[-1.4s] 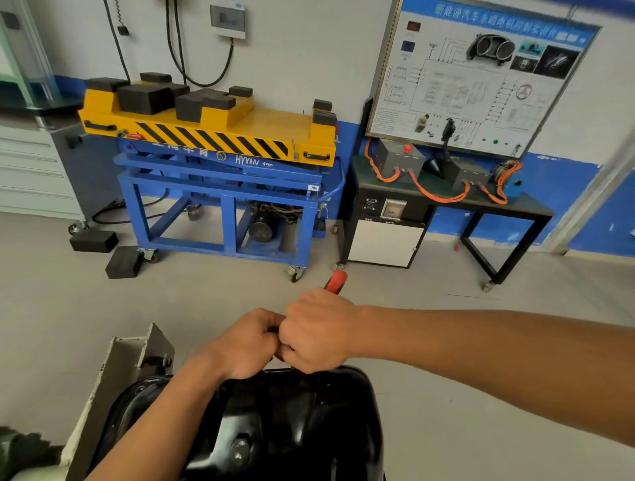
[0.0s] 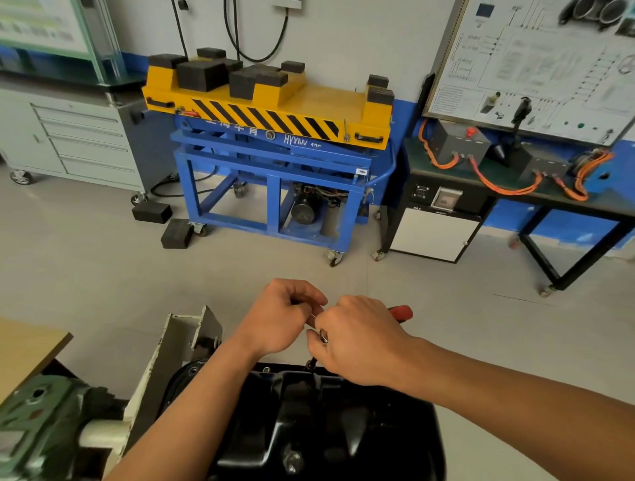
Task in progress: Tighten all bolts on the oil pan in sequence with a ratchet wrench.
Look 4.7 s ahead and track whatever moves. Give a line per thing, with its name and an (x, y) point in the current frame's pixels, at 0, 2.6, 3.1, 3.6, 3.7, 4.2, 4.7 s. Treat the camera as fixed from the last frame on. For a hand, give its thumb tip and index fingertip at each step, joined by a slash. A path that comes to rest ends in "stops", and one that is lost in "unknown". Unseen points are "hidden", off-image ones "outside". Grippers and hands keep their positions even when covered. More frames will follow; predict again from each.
red-handled ratchet wrench with socket extension: (362, 324) (304, 370) (290, 302) (277, 303) (244, 319) outside outside
left hand: (299, 311)/(325, 307) (263, 298)/(280, 324) (267, 303)/(276, 342) (232, 284)/(275, 297) (203, 286)/(260, 295) outside outside

